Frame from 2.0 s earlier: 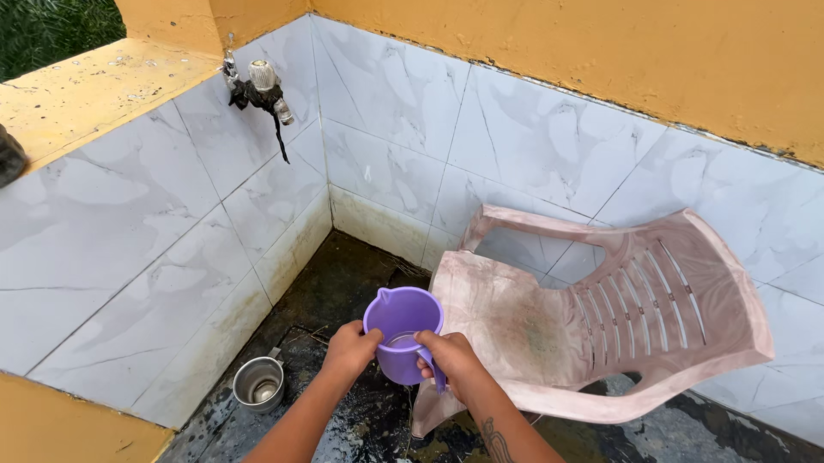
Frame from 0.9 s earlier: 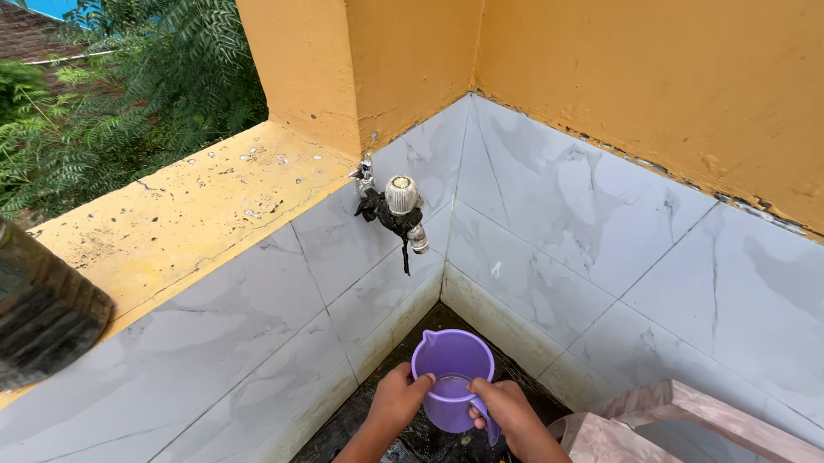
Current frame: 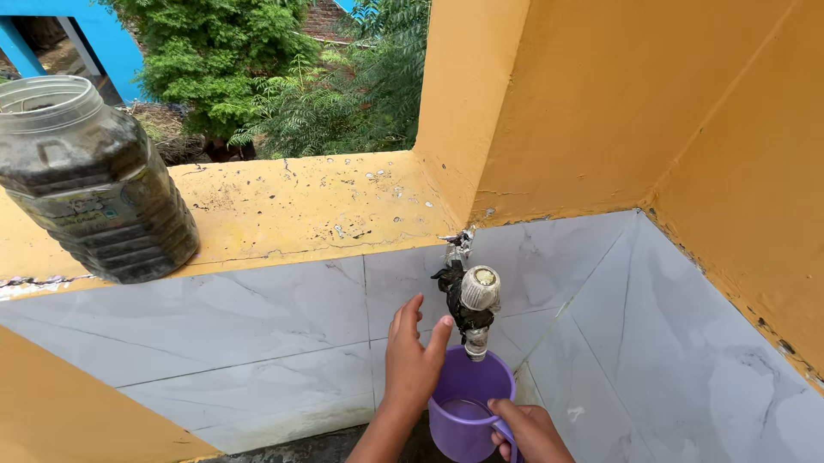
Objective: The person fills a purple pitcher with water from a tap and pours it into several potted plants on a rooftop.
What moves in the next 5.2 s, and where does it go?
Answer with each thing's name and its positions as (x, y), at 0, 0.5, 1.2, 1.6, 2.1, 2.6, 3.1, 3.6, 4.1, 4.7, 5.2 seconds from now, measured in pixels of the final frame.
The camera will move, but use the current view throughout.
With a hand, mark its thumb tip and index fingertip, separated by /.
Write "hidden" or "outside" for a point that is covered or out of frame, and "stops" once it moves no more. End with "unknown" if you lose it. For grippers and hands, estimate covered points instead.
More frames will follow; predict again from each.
purple plastic pitcher: (471, 400) (471, 384) (473, 413) (476, 429) (478, 422) stops
white ribbed tap knob: (480, 287) (484, 292) (467, 326) (471, 337) (472, 329) (471, 335) stops
left hand: (448, 323)/(420, 299) (507, 308)/(473, 268) (488, 331)/(461, 303) (494, 337)/(467, 312) (494, 334)/(451, 309) (497, 338)/(454, 312) (497, 341)/(455, 316) (494, 339)/(451, 314) (485, 339)/(457, 313) (488, 339)/(456, 314) (477, 341)/(443, 315)
right hand: (494, 404)/(501, 431) (494, 372)/(497, 396) (496, 383)/(497, 408) (499, 397)/(499, 423) (497, 392)/(496, 415) (498, 391)/(498, 419) (500, 394)/(502, 421) stops

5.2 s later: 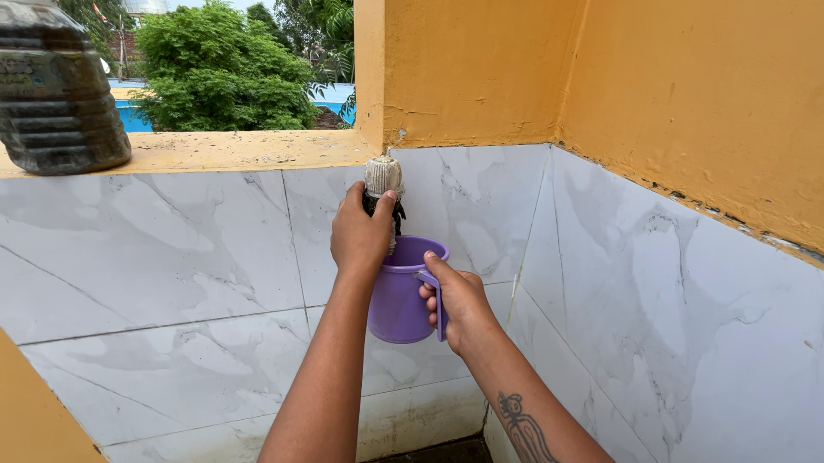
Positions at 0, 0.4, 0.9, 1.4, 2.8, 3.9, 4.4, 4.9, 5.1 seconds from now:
purple plastic pitcher: (404, 291) (405, 292) (402, 296) (407, 291) (421, 311) (417, 315) stops
left hand: (390, 193)/(359, 183) (395, 182)/(357, 162) (391, 190)/(354, 176) (406, 294)/(377, 325) (418, 311)/(406, 327) (410, 311)/(392, 338) (413, 317)/(386, 348) stops
right hand: (428, 253)/(429, 283) (426, 257)/(430, 287) (425, 260)/(427, 290) (420, 271)/(413, 300) (435, 309)/(426, 343) (430, 315)/(426, 342) (433, 322)/(432, 349) stops

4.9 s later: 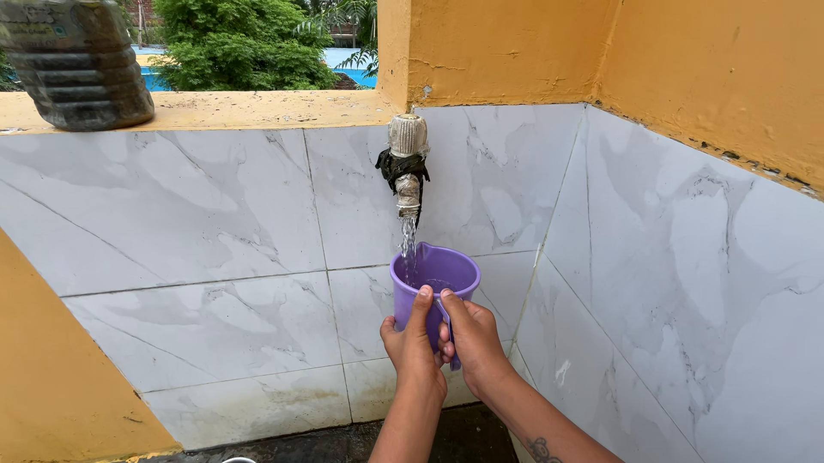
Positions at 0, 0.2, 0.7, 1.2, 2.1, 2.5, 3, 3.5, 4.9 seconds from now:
purple plastic pitcher: (433, 289) (433, 290) (434, 291) (427, 289) (422, 289) (414, 295) (416, 298) (418, 304) (417, 280)
left hand: (426, 289)/(397, 316) (427, 288)/(396, 316) (426, 292)/(394, 320) (417, 291)/(389, 317) (407, 293)/(384, 318) (403, 302)/(382, 330) (393, 299)/(378, 325) (395, 155)/(352, 141) (422, 131)/(383, 120)
right hand: (447, 293)/(445, 318) (447, 288)/(444, 320) (448, 290)/(449, 320) (440, 286)/(438, 317) (436, 285)/(436, 320) (436, 283)/(438, 330) (433, 298)/(435, 319) (439, 294)/(446, 316) (440, 277)/(448, 303)

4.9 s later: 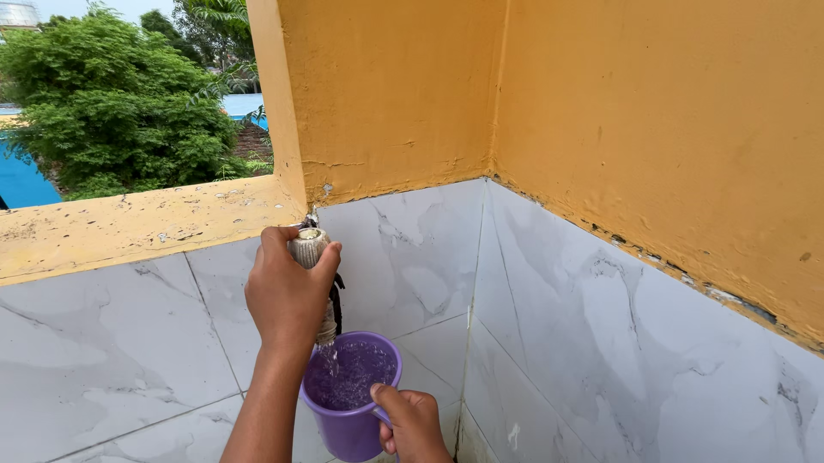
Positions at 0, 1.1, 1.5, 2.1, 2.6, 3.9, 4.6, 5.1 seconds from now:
purple plastic pitcher: (350, 394) (375, 318) (361, 353) (271, 445) outside hidden hidden hidden
white ribbed tap knob: (308, 248) (331, 229) (319, 247) (346, 257) hidden hidden hidden hidden
left hand: (335, 246)/(291, 238) (358, 200)/(314, 190) (333, 218)/(310, 203) (229, 453)/outside outside unknown
right hand: (376, 386)/(387, 415) (400, 325)/(408, 351) (399, 362)/(396, 374) (308, 422)/(308, 433) outside unknown

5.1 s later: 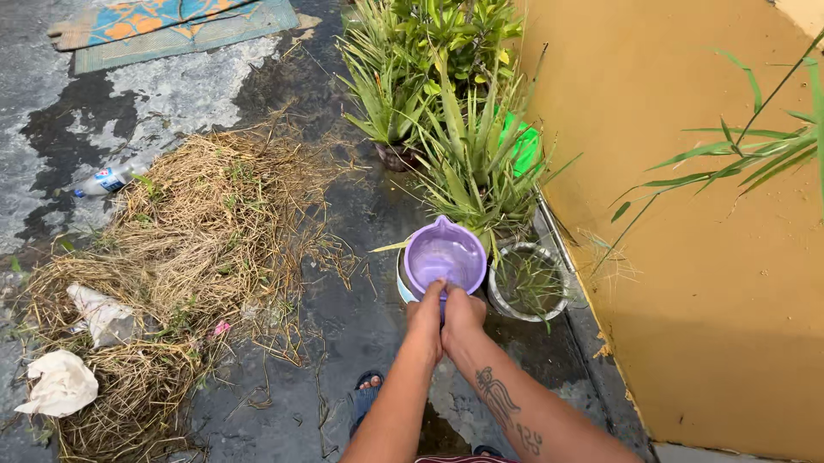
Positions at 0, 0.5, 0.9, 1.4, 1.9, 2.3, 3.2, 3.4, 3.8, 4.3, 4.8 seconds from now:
purple plastic pitcher: (444, 262) (408, 218) (406, 197) (429, 173) (407, 146) (375, 123) (353, 61) (359, 52) (364, 32) outside outside
left hand: (441, 278)/(438, 289) (400, 240)/(405, 247) (402, 220)/(401, 230) (421, 199)/(419, 201) (399, 164)/(399, 170) (371, 137)/(370, 145) (347, 75)/(351, 83) (350, 66)/(354, 74) (357, 38)/(360, 45) (333, 8)/(336, 17) outside
right hand: (447, 281)/(442, 286) (408, 239)/(404, 249) (411, 213)/(406, 226) (432, 191)/(427, 204) (410, 159)/(405, 171) (374, 135)/(370, 144) (353, 67)/(348, 78) (358, 58)/(354, 69) (364, 39)/(360, 52) outside/(334, 12) outside

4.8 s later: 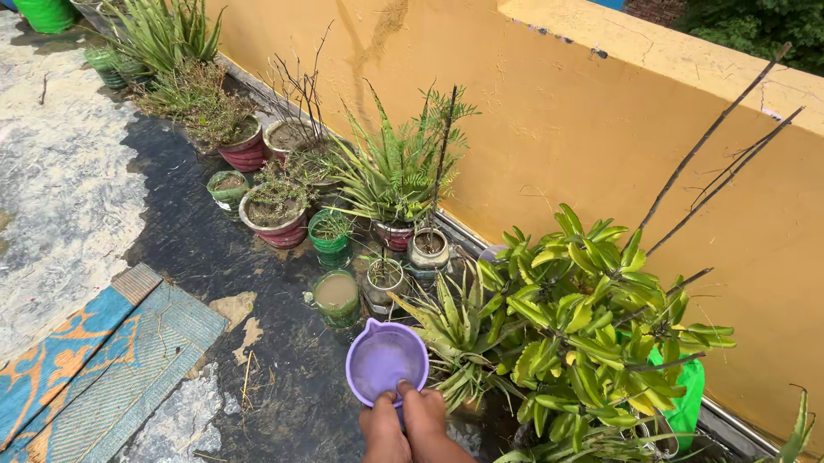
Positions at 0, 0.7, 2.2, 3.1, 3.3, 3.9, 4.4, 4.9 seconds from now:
purple plastic pitcher: (388, 364) (345, 321) (418, 174) (444, 161) stops
left hand: (390, 392)/(385, 390) (347, 347)/(343, 349) (403, 190)/(406, 198) (437, 174)/(437, 180) (440, 170)/(439, 177) stops
right hand: (404, 384)/(405, 405) (359, 335)/(359, 352) (412, 186)/(405, 201) (440, 164)/(435, 172) (444, 160)/(438, 170) stops

